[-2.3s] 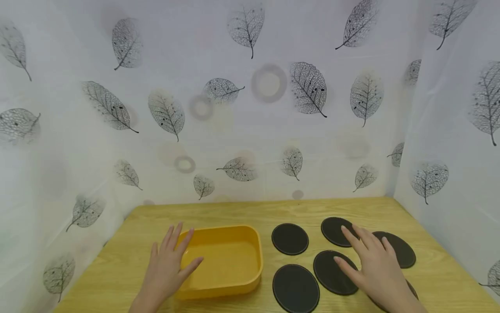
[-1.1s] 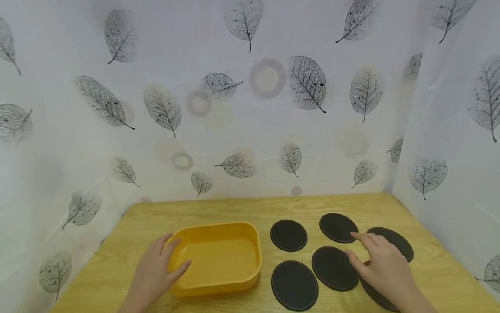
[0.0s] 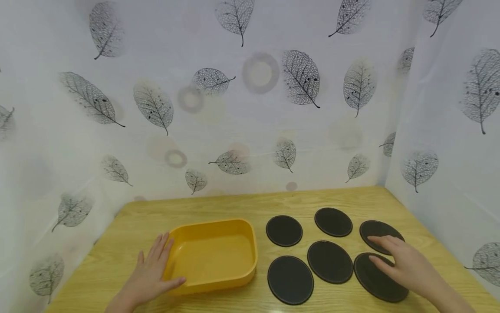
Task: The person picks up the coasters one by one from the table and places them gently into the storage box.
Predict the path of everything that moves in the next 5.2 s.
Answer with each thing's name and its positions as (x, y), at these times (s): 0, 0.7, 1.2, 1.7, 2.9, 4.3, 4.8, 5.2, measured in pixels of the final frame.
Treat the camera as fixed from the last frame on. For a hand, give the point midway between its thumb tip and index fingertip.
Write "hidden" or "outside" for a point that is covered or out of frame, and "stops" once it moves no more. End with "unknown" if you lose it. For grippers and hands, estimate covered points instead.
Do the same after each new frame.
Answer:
black round coaster: (381, 277) (381, 277) (380, 277) (381, 277) (385, 281) (391, 277) (386, 270) (379, 260)
right hand: (369, 250) (362, 262) (361, 268) (362, 269) (365, 270) (397, 259) (398, 254) (392, 247)

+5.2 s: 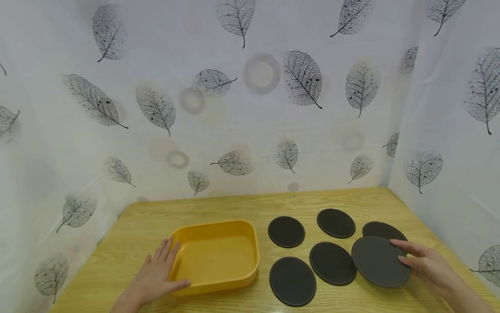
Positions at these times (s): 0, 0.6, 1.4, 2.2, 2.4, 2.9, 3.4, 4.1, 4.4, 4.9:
black round coaster: (381, 262) (345, 245) (288, 234) (241, 239) (234, 243) (224, 250) (223, 252) (218, 254) (214, 259) (219, 262)
right hand: (395, 249) (361, 236) (302, 226) (253, 228) (244, 231) (232, 239) (230, 240) (226, 240) (226, 240) (230, 236)

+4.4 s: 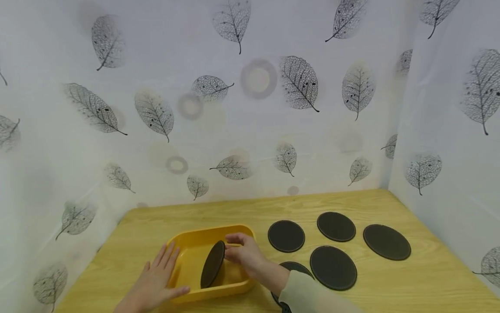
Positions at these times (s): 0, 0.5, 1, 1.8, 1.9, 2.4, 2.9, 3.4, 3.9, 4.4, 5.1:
right hand: (225, 245) (228, 241) (251, 230) (299, 232) (305, 232) (330, 236) (329, 240) (330, 247) (329, 252) (328, 256) (328, 261)

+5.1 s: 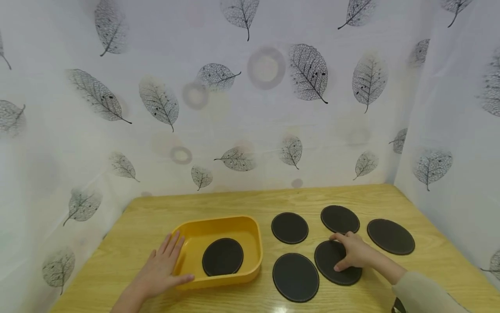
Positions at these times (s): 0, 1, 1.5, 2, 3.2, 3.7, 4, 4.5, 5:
black round coaster: (338, 263) (346, 261) (348, 262) hidden (235, 244) (226, 244) (224, 246) (219, 248) (215, 258)
right hand: (332, 255) (345, 250) (354, 247) unknown

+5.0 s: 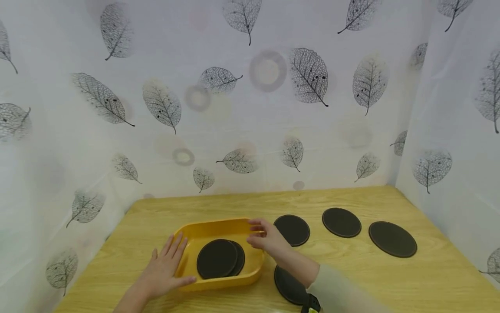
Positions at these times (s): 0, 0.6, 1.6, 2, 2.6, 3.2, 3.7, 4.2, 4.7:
black round coaster: (297, 280) (297, 280) (297, 280) (298, 285) (300, 283) (300, 277) (299, 257) (286, 243) (253, 236)
right hand: (247, 230) (293, 241) (296, 276) (295, 278) (298, 274) (307, 264) (311, 248) (298, 234) (268, 229)

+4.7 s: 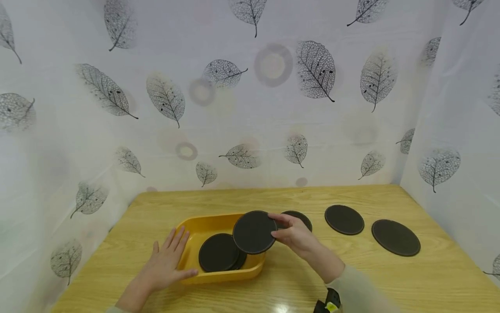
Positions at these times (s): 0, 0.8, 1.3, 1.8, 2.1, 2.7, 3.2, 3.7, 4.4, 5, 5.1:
black round coaster: (255, 232) (231, 238) (229, 251) stops
right hand: (270, 225) (243, 227) (252, 224) (271, 219) (281, 215) (291, 210) (294, 212) (294, 215) (289, 221) (293, 225) (293, 225)

